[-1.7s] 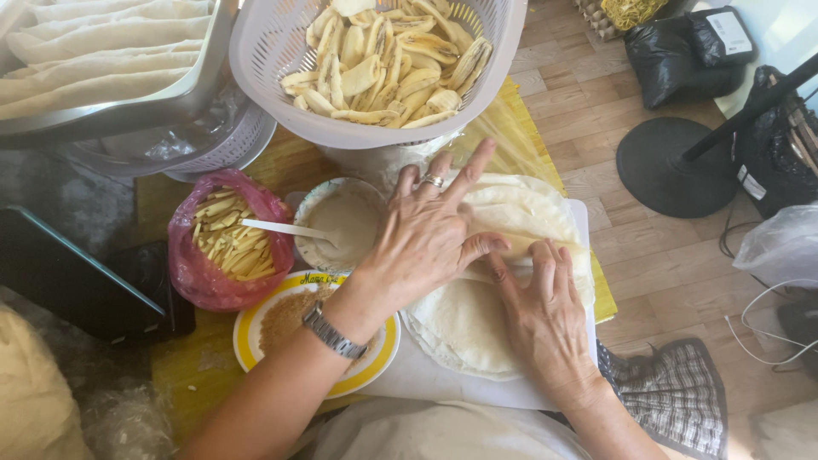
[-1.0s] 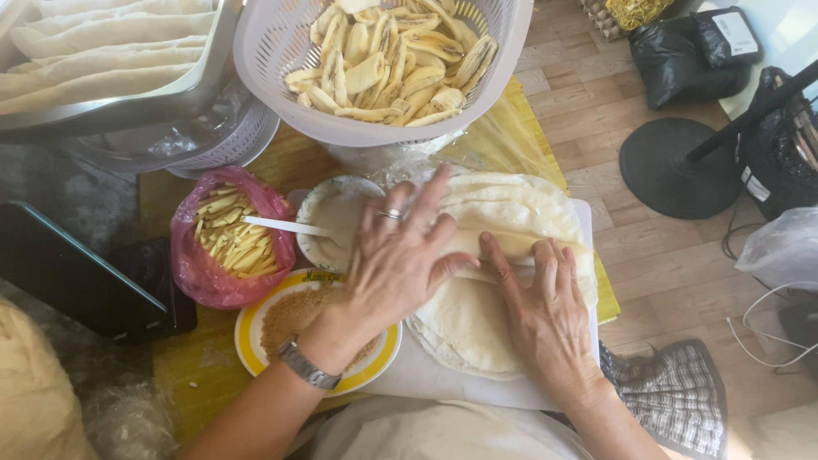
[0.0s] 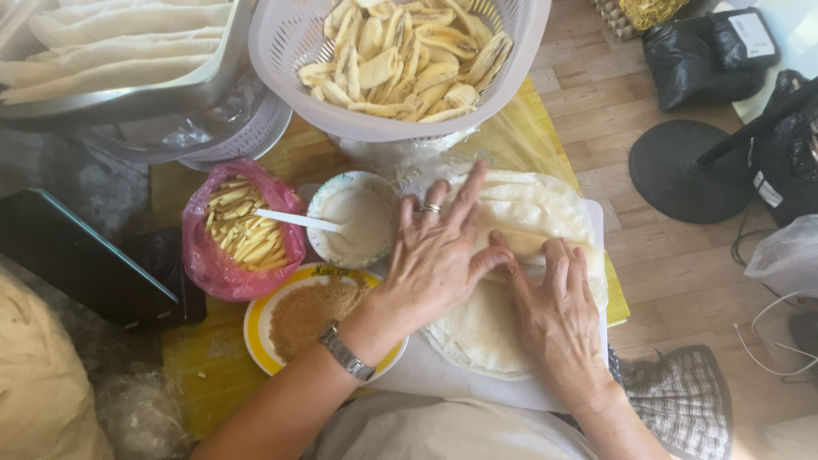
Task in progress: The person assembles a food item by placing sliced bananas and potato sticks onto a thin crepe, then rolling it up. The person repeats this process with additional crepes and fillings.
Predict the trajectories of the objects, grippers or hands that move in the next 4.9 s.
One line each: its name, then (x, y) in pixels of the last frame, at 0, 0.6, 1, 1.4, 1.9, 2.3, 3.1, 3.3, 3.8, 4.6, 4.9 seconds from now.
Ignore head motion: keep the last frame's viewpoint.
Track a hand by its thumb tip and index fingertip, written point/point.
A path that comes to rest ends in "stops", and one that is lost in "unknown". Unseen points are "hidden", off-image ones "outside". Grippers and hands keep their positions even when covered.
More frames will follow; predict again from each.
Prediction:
rolled filled crepe: (511, 243) (510, 243) (512, 241) (515, 241) (505, 242) (505, 240) (508, 224) (510, 215) (522, 211) (531, 210) (509, 298)
left hand: (509, 257)/(470, 214) (481, 250)/(446, 230) (497, 252)/(471, 208) (509, 236)/(470, 210) (459, 260)/(479, 231) (447, 252)/(473, 224) (444, 215)/(465, 208) (440, 205)/(462, 202) (475, 211)/(497, 189) (482, 220)/(510, 194) (479, 277)/(501, 283)
right hand: (525, 290)/(496, 237) (524, 293)/(499, 233) (525, 289)/(497, 234) (522, 291)/(502, 239) (542, 284)/(516, 227) (542, 264)/(529, 237) (557, 232)/(545, 214) (559, 221)/(546, 200) (553, 244)/(551, 202) (600, 218)/(578, 194) (566, 337)/(536, 277)

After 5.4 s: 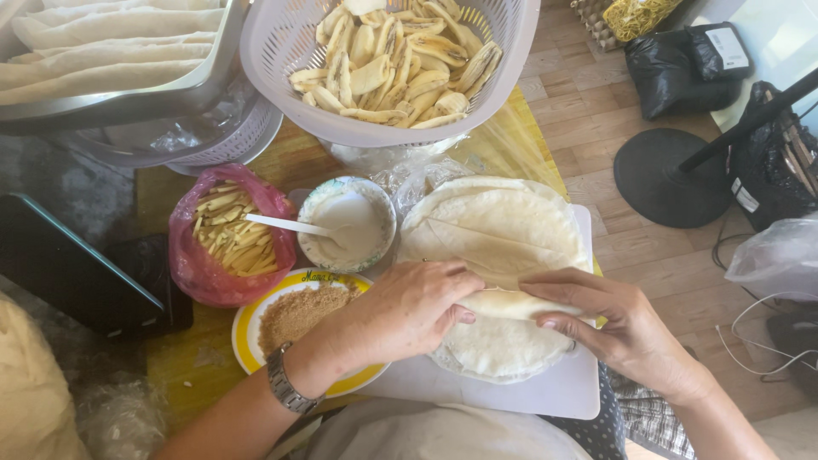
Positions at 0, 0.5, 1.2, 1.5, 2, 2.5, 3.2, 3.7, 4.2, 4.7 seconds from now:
rolled filled crepe: (501, 304) (483, 312) (179, 44) (16, 26) (94, 64) (86, 92) stops
thin crepe sheet: (498, 342) (498, 342) (498, 342) (498, 342) (498, 342) (498, 342) (496, 296) (501, 292) (531, 302) (508, 311)
left hand: (468, 318)/(473, 298) (469, 330)/(483, 301) (212, 95)/(202, 59) (61, 43)/(52, 5) (99, 80)/(105, 45) (65, 55)/(77, 33) (437, 243)/(463, 228) (479, 233)/(466, 234) (518, 311)/(495, 306) (457, 305)/(454, 278)
right hand: (540, 328)/(527, 287) (512, 333)/(503, 297) (581, 222)/(544, 202) (566, 219)/(544, 211) (564, 220)/(541, 217) (541, 242)/(533, 222) (535, 262)/(534, 249) (543, 267)/(529, 225) (568, 272)/(551, 253) (551, 300)/(540, 261)

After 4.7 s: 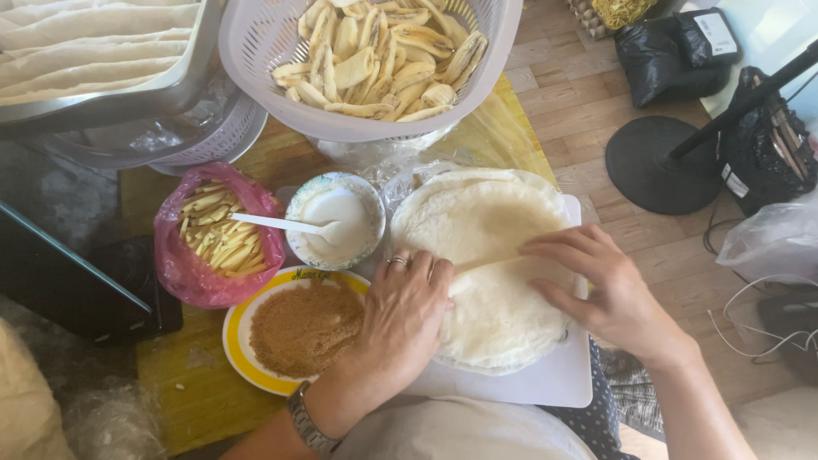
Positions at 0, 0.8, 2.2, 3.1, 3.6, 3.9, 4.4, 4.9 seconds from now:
torn crepe piece: hidden hidden hidden hidden (475, 192) (483, 176) (495, 151) (466, 159)
thin crepe sheet: (498, 304) (488, 282) (483, 291) (506, 319) (624, 290) (549, 280) (545, 273) (525, 277)
left hand: (448, 300)/(444, 273) (415, 302)/(433, 280) (487, 258)/(500, 278) (492, 309)/(490, 316) (489, 194)/(464, 198) (485, 150)/(493, 115) (489, 174)/(487, 140) (478, 243)/(462, 200)
right hand: (541, 292)/(529, 254) (540, 314)/(536, 300) (513, 284)/(507, 273) (509, 328)/(507, 331) (601, 264)/(606, 247) (563, 258)/(516, 222) (580, 233)/(506, 205) (632, 211)/(476, 208)

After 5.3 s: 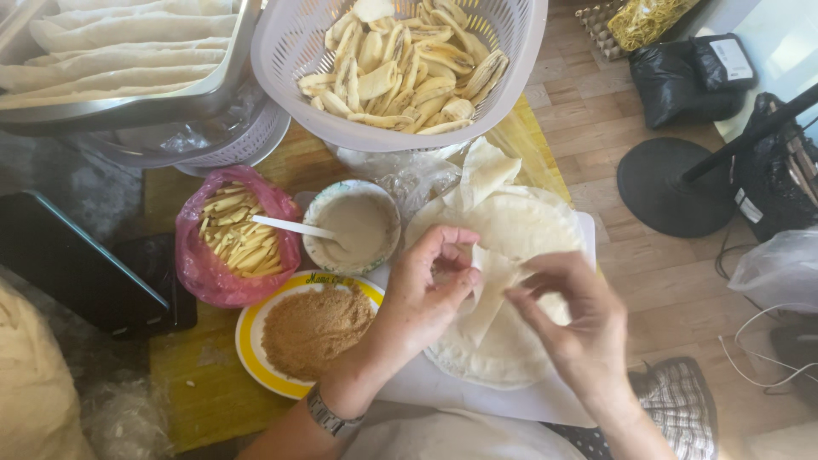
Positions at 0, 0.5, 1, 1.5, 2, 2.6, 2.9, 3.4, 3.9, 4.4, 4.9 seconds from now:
thin crepe sheet: (493, 287) (487, 290) (486, 291) (481, 290) (484, 275) (512, 287) (515, 346) (504, 313) (504, 284) (489, 282) (498, 273)
left hand: (479, 271)/(478, 240) (490, 285)/(481, 249) (483, 275)/(469, 238) (433, 263)/(435, 235) (395, 257)/(421, 235) (539, 372)/(562, 381) (509, 314)/(539, 311) (439, 283)/(450, 265) (432, 264)/(447, 223) (391, 268)/(399, 242) (227, 235)/(227, 224)
right hand: (508, 296)/(522, 264) (510, 288)/(505, 275) (506, 288)/(502, 279) (531, 259)/(527, 258) (541, 257)/(540, 232) (563, 257)/(556, 237) (543, 361)/(527, 320) (566, 296)/(562, 266) (561, 264)/(565, 245) (564, 265)/(562, 248) (538, 367)/(534, 340)

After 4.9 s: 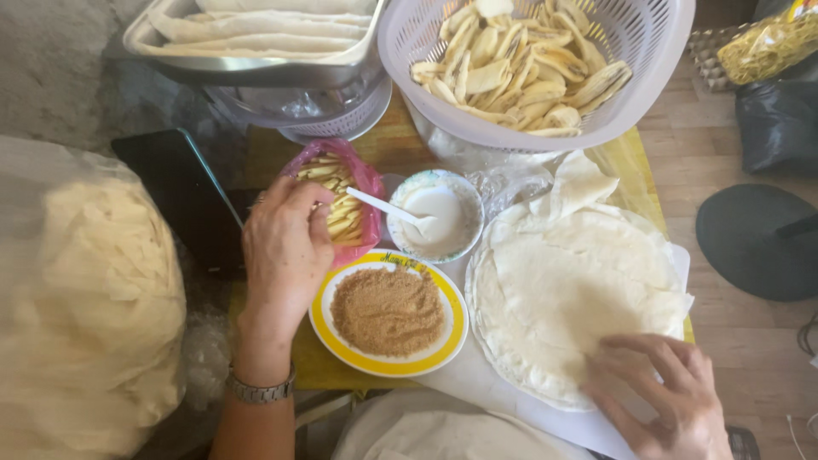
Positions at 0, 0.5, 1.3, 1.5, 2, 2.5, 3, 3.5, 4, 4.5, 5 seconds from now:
banana slice: hidden hidden outside (539, 21) (405, 299) (414, 303) (426, 303) (576, 329) (637, 354) (629, 353) (612, 346)
left hand: (325, 203)/(327, 193) (491, 50)/(505, 39) (525, 1)/outside (509, 11)/outside (383, 316)/(393, 298) (404, 319)/(396, 289) (402, 311)/(401, 289) (544, 323)/(550, 306) (609, 347)/(621, 333) (586, 361)/(601, 340) (560, 327)/(579, 312)
right hand: (596, 397)/(598, 368) (590, 409)/(595, 385) (599, 421)/(595, 392) (601, 421)/(597, 393) (611, 419)/(603, 393) (625, 416)/(624, 387) (597, 363)/(601, 333) (684, 373)/(682, 319) (635, 384)/(664, 341) (628, 379)/(649, 351) (624, 371)/(645, 341)

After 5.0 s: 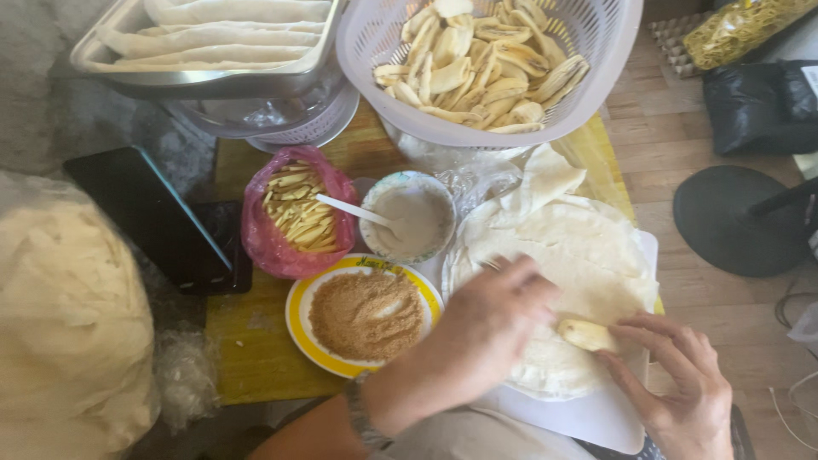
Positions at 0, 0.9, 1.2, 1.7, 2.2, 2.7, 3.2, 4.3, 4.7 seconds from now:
white plastic spoon: (358, 212) (371, 206) (379, 187) (388, 178) stops
pinch of potato sticks: hidden hidden hidden hidden hidden hidden hidden (290, 200) (325, 211)
left hand: (534, 320)/(551, 304) (329, 194)/(328, 175) (367, 174)/(353, 146) (275, 200)/(284, 175) (288, 190)/(291, 172) (284, 185)/(288, 176) (319, 207)/(298, 176) (287, 203)/(290, 188) (327, 195)/(326, 179)
right hand: (602, 359)/(620, 328) (462, 305)/(461, 242) (412, 273)/(416, 177) (399, 271)/(434, 176) (407, 271)/(454, 175) (425, 264)/(470, 172) (438, 268)/(483, 176) (452, 265)/(495, 176) (459, 267)/(483, 198)

